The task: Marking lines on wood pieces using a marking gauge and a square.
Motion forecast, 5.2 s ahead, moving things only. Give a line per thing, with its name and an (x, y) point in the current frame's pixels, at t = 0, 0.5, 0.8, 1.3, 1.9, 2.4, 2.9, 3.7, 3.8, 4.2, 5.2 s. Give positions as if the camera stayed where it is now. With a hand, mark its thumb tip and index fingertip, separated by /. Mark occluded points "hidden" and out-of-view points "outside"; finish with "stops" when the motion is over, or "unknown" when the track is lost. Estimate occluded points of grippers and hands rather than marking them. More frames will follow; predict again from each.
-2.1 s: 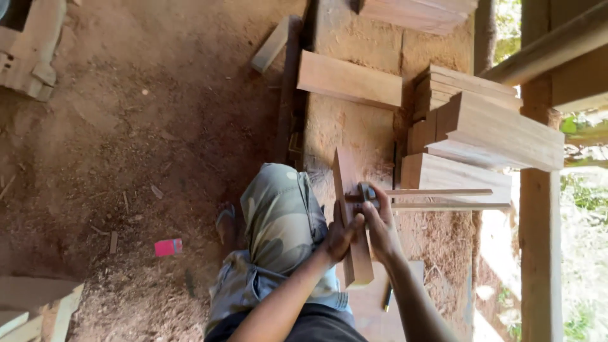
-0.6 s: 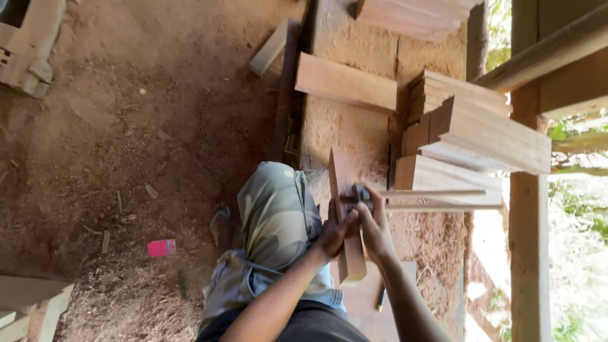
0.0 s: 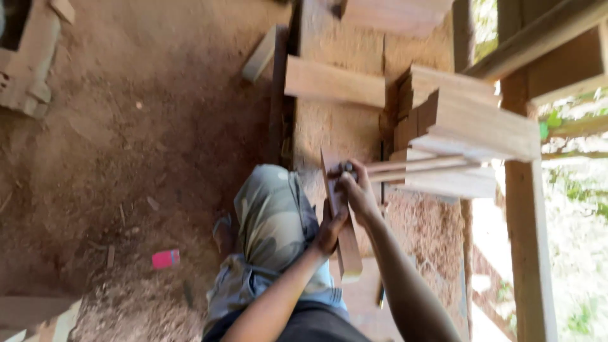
wooden board with a small knot: (340, 215) (340, 211) (339, 214) (342, 212) (358, 241) (350, 241) (349, 242) (353, 248) (354, 245) (359, 242) (351, 246)
wooden marking gauge with two rods: (349, 174) (356, 157) (342, 159) (342, 145) (361, 175) (365, 194) (381, 191) (388, 187) (389, 176) (388, 184) (388, 203)
left hand: (351, 196)/(331, 189) (349, 202)/(326, 193) (350, 199)/(327, 186) (349, 203)/(329, 189) (369, 234)/(339, 219) (373, 255)/(347, 225) (363, 239)/(340, 201) (363, 245)/(354, 200) (363, 247)/(357, 204) (370, 240)/(363, 195) (375, 249)/(341, 202)
right hand: (343, 171)/(349, 156) (356, 163)/(362, 146) (346, 169)/(350, 151) (341, 151)/(346, 136) (363, 181)/(367, 165) (370, 201)/(375, 186) (381, 204)/(388, 189) (367, 204)/(374, 190) (366, 200)/(370, 187) (367, 205)/(373, 190) (374, 223)/(380, 204)

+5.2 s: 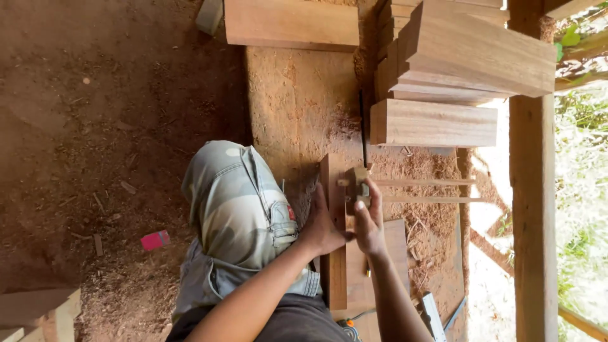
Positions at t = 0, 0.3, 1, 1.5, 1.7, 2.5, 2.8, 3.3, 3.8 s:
wooden board with a small knot: (333, 231) (335, 226) (336, 225) (334, 226) (333, 226) (327, 219) (332, 200) (325, 194) (326, 175)
wooden marking gauge with two rods: (358, 188) (355, 191) (355, 174) (353, 185) (348, 170) (348, 173) (374, 224) (380, 213) (380, 213)
left hand: (359, 232)/(320, 181) (357, 244)/(323, 182) (356, 238)/(321, 183) (359, 238)/(323, 179) (354, 237)/(318, 182) (343, 226)/(312, 185) (324, 207)/(324, 185) (293, 173)/(308, 170) (295, 177)/(322, 173)
right hand: (359, 200)/(365, 177) (352, 204)/(359, 183) (350, 188)/(356, 169) (347, 194)/(356, 172) (347, 184)/(354, 164) (344, 172)/(349, 152) (364, 214)/(377, 188) (379, 210)/(381, 196) (325, 214)/(345, 159)

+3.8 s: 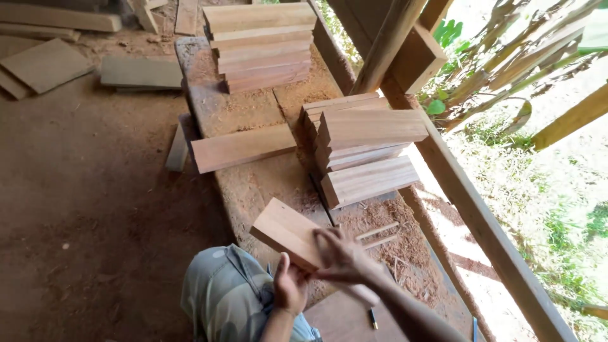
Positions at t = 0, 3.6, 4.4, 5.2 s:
wooden board with a small knot: (306, 245) (368, 176) stops
reddish wooden board: (243, 147) (295, 241) (290, 228) (296, 234)
wooden marking gauge with two rods: (357, 243) (337, 263) (349, 256) (363, 243)
left hand: (282, 255)/(302, 246) (301, 266)/(309, 265) (284, 242)/(303, 246) (294, 252)/(314, 254)
right hand: (314, 277)/(316, 227) (329, 275)/(331, 249) (337, 257)/(344, 252) (381, 243)/(368, 222)

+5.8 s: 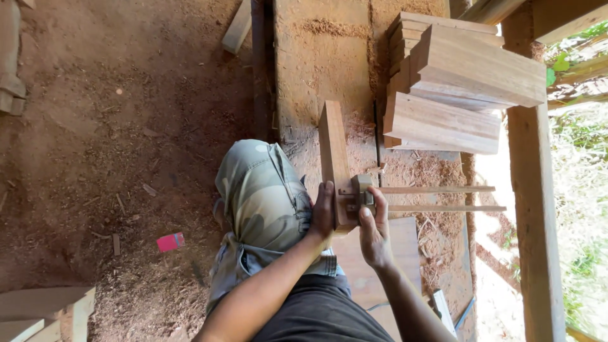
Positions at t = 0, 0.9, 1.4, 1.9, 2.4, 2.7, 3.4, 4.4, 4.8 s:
wooden marking gauge with two rods: (364, 198) (358, 194) (385, 171) (362, 216) (361, 206) (358, 197) (359, 198) (357, 202) (391, 193)
left hand: (334, 182)/(336, 184) (329, 189)/(333, 183) (320, 189)/(333, 188) (324, 188)/(338, 188) (329, 188)/(332, 186) (329, 195)/(338, 191) (331, 192)/(336, 192) (326, 187)/(336, 186) (325, 178)/(319, 180)
right hand: (364, 205)/(369, 182) (360, 197)/(366, 176) (387, 182)/(395, 158) (362, 226)/(362, 201) (356, 212)/(359, 188) (355, 212)/(359, 190) (354, 215)/(358, 191) (356, 215)/(361, 192) (398, 202)/(403, 175)

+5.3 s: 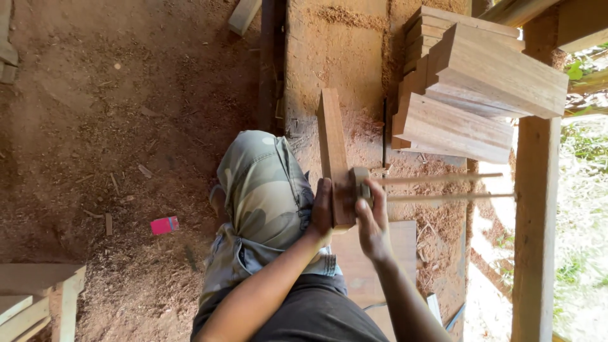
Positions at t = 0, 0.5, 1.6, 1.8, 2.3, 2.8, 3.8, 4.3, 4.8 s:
reddish wooden board: (335, 160) (335, 159) (335, 155) (336, 157) (338, 165) (341, 175) (342, 190) (341, 197) (346, 197)
wooden marking gauge with two rods: (362, 189) (355, 166) (362, 185) (362, 200) (378, 169) (366, 182) (362, 183) (357, 182) (368, 196)
left hand: (330, 178)/(326, 177) (323, 181)/(336, 182) (332, 176)/(326, 174) (328, 179)/(324, 178) (333, 191)/(343, 189) (332, 175)/(354, 180) (334, 176)/(349, 186) (325, 171)/(350, 182) (333, 174)/(333, 180)
right hand: (358, 200)/(364, 178) (357, 180)/(363, 158) (359, 203)/(366, 181) (358, 210)/(365, 187) (387, 176)/(392, 154) (375, 187)/(383, 169) (365, 199)/(370, 177) (362, 198)/(364, 175) (368, 201)/(373, 178)

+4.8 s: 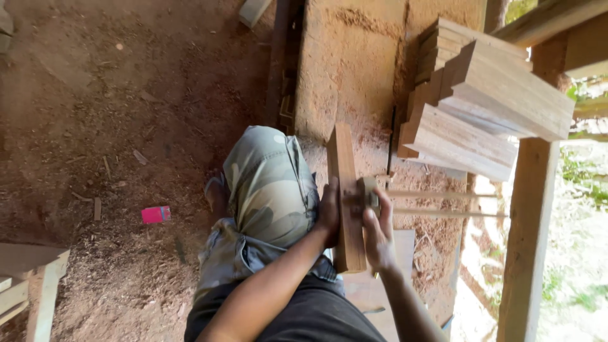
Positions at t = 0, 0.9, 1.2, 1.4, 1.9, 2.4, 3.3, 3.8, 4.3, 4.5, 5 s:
wooden marking gauge with two rods: (369, 199) (364, 192) (360, 182) (360, 177) (362, 194) (386, 178) (365, 212) (366, 201) (367, 214) (384, 216) (373, 226)
left hand: (336, 174)/(333, 181) (333, 173)/(344, 184) (329, 167)/(343, 182) (329, 170)/(340, 185) (333, 172)/(344, 186) (327, 176)/(346, 185) (331, 182)/(349, 189) (328, 183)/(343, 188) (332, 184)/(344, 193) (341, 189)/(347, 192) (332, 185)/(346, 194)
right hand: (369, 203)/(375, 181) (365, 200)/(372, 177) (363, 195)/(370, 172) (360, 194)/(367, 172) (365, 200)/(371, 178) (386, 187)/(395, 162) (363, 219)/(369, 196) (364, 215)/(369, 193) (367, 220)/(373, 196) (387, 222)/(394, 199) (373, 239)/(374, 212)

